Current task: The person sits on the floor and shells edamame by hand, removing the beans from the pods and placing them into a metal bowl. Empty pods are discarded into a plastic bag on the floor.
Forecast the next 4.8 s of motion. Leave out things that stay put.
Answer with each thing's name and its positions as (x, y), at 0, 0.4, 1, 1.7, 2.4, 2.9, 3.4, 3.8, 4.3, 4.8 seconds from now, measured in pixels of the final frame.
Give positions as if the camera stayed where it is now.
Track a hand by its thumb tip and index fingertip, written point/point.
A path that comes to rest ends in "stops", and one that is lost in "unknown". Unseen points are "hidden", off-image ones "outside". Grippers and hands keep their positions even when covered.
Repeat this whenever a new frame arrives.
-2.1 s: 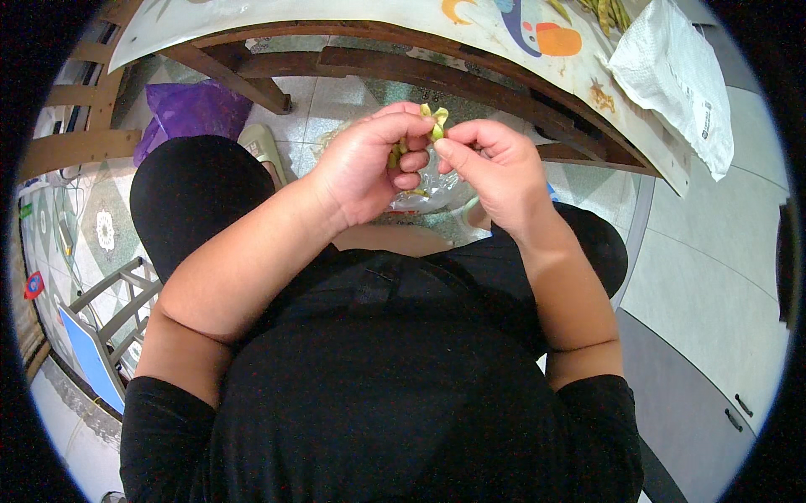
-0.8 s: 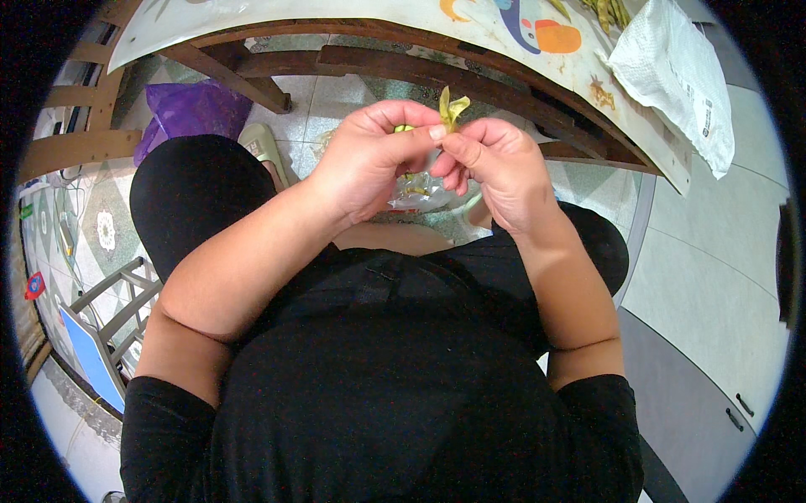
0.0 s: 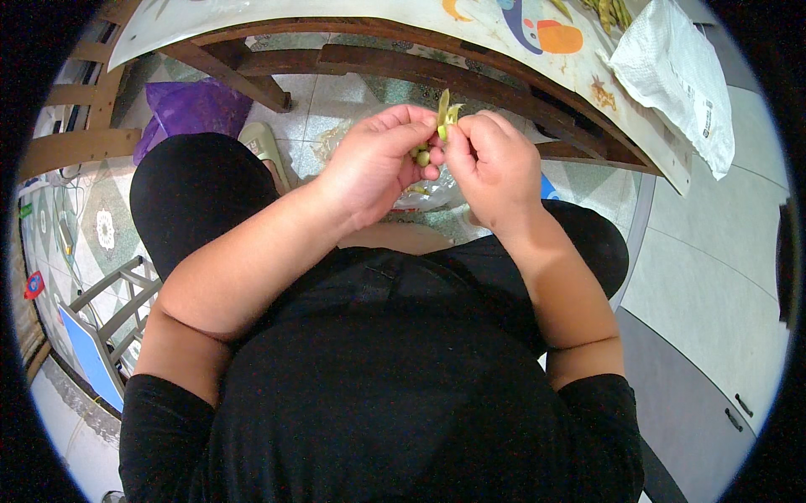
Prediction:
handful of shelled edamame beans: (421, 155) (418, 149) (385, 101) (430, 146) outside hidden hidden hidden hidden hidden
left hand: (432, 118)/(441, 122) (423, 115)/(441, 120) (355, 66)/(412, 65) (384, 83)/(463, 109) unknown
right hand: (451, 135)/(460, 139) (454, 127)/(462, 135) (464, 127)/(462, 123) (467, 141)/(466, 117) (454, 137)/(461, 131) (443, 143)/(442, 134) (431, 150)/(431, 144) (419, 152)/(421, 146) (412, 153)/(414, 149) (446, 117)/(442, 115)

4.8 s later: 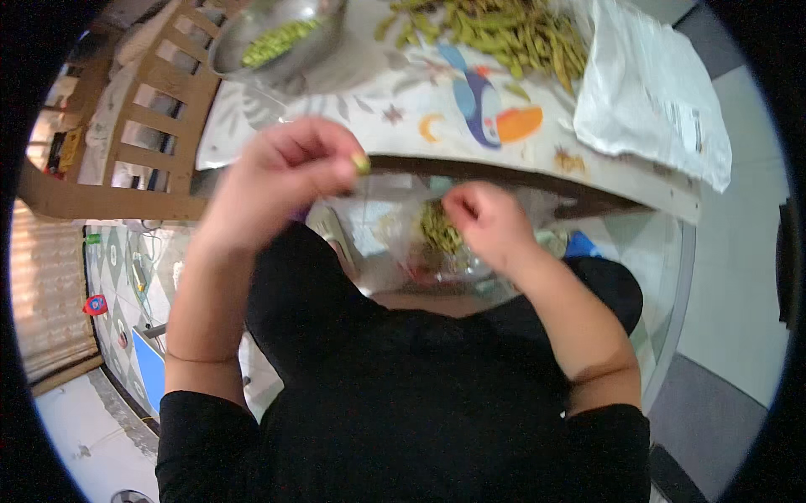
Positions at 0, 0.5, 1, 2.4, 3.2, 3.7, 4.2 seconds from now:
single pale edamame bean: (360, 163) (460, 227) (458, 232) (451, 235) (448, 241) stops
left hand: (352, 166)/(354, 157) (438, 225)/(452, 221) (446, 248)/(456, 232) (433, 233)/(444, 232) (435, 234)/(443, 238) (439, 244)/(446, 240) (437, 228)/(436, 235)
right hand: (452, 208)/(451, 206) (467, 230)/(456, 210) (461, 241)/(459, 220) (456, 246)/(454, 230) (453, 247)/(446, 235) (452, 248)/(446, 232) (455, 238)/(449, 227)

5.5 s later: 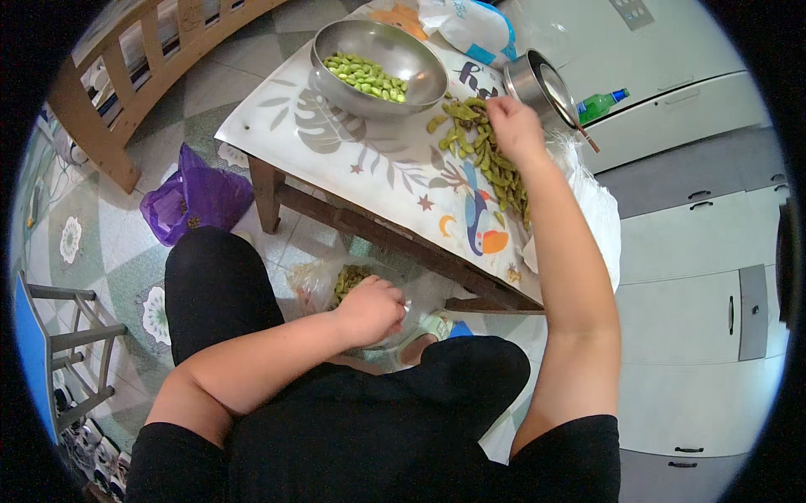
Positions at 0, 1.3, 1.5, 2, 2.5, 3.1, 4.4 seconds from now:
small dark edamame pod: hidden (480, 153) (502, 232) hidden hidden hidden hidden
pointed green edamame pod: hidden (448, 183) (448, 183) (448, 183) (462, 185) hidden (412, 292)
left hand: (394, 327)/(396, 318) (394, 335)/(394, 322) (376, 332)/(369, 329) (368, 320)/(372, 311) (392, 311)/(397, 301) (393, 309)/(393, 302) (409, 295)/(410, 293)
right hand: (491, 105)/(492, 106) (491, 165)/(490, 154) (491, 243)/(490, 236) (422, 289)/(419, 278) (469, 199)/(471, 197) (405, 307)/(413, 308) (416, 301)/(405, 305)

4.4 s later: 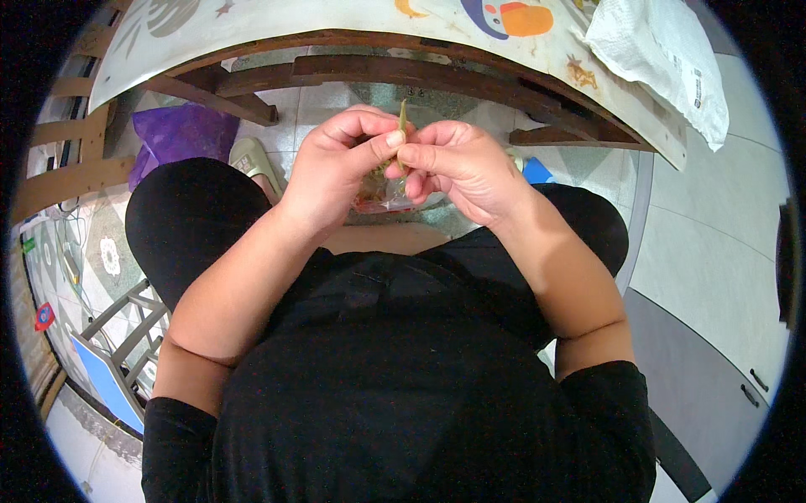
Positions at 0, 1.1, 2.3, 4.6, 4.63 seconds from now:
right hand: (406, 145)/(397, 156) (416, 135)/(409, 151) (411, 144)/(405, 150) (407, 158)/(411, 142) (406, 158)/(410, 143)

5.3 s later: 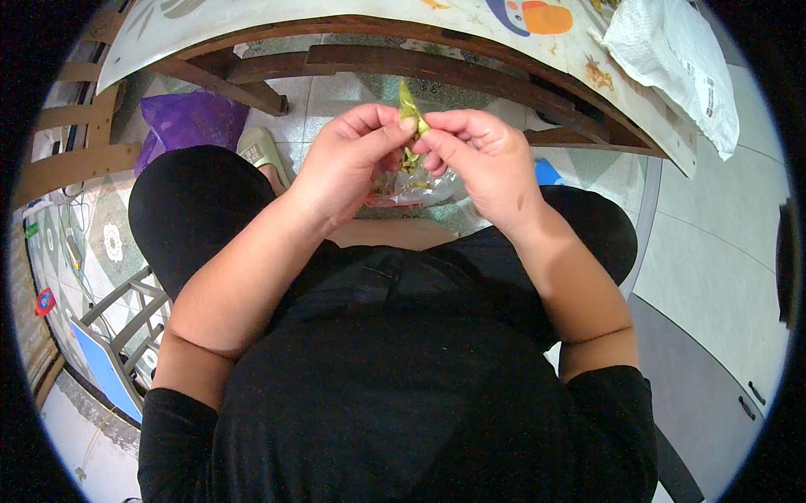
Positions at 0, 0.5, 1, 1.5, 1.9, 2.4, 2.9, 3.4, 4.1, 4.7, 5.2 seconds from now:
pointed green edamame pod: (412, 111) (422, 134) (430, 129) hidden hidden hidden hidden hidden hidden hidden hidden
short green edamame pod: hidden hidden hidden outside outside outside (438, 103) (427, 104) (407, 125) (419, 127) (410, 132)
few shelled edamame beans: hidden hidden (412, 155) hidden hidden hidden hidden hidden hidden hidden (389, 149)
left hand: (410, 120)/(412, 130) (411, 137)/(409, 147) (410, 143)/(420, 144) (431, 160)/(419, 172) (420, 153)/(429, 143) (433, 147)/(431, 167) (407, 103)/(434, 118) (419, 119)/(433, 119) (412, 126)/(415, 132) (411, 131)/(410, 134) (400, 126)/(412, 125)
right hand: (431, 133)/(424, 130) (426, 170)/(438, 166) (437, 159)/(454, 162) (453, 123)/(462, 138) outside outside (473, 76)/(465, 78) (439, 106)/(420, 122) (428, 119)/(419, 146) (424, 135)/(408, 168) (421, 151)/(437, 154)

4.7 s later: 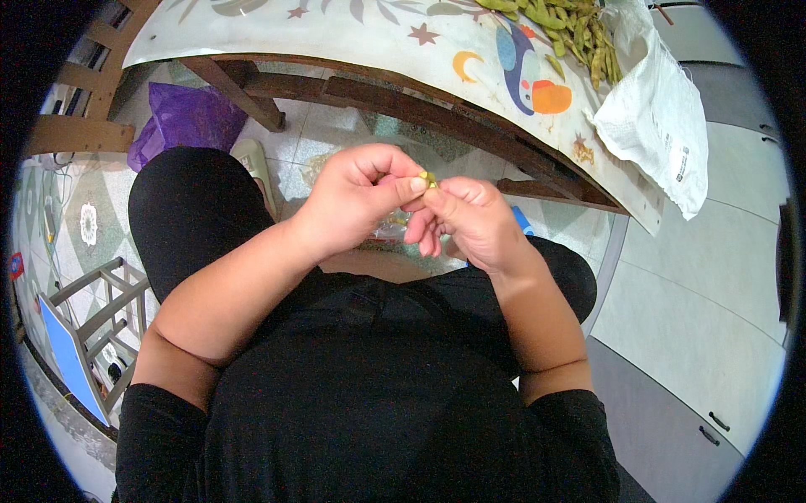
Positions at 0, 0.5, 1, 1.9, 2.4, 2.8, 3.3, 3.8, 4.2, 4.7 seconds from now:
long green edamame pod: hidden hidden hidden (493, 1) (420, 172) (425, 181) (419, 198) (414, 191) (423, 210) (415, 192)
few shelled edamame beans: hidden (394, 194) (383, 188) (377, 176) (372, 167) (380, 174) hidden hidden hidden hidden
left hand: (420, 184)/(419, 186) (408, 175)/(418, 175) (400, 161)/(411, 163) (390, 132)/(399, 147) (415, 165)/(432, 142) (424, 181)/(426, 175) (422, 187)/(415, 189) (411, 181)/(412, 184) (419, 193)/(417, 199) (404, 169)/(404, 178)
right hand: (431, 189)/(411, 215) (422, 199)/(434, 203) (426, 195)/(445, 201) (516, 13)/(518, 6) (439, 183)/(426, 174) (436, 194)/(421, 195) (425, 199)/(403, 216) (419, 187)/(402, 209) (428, 204)/(408, 223) (422, 190)/(402, 206)

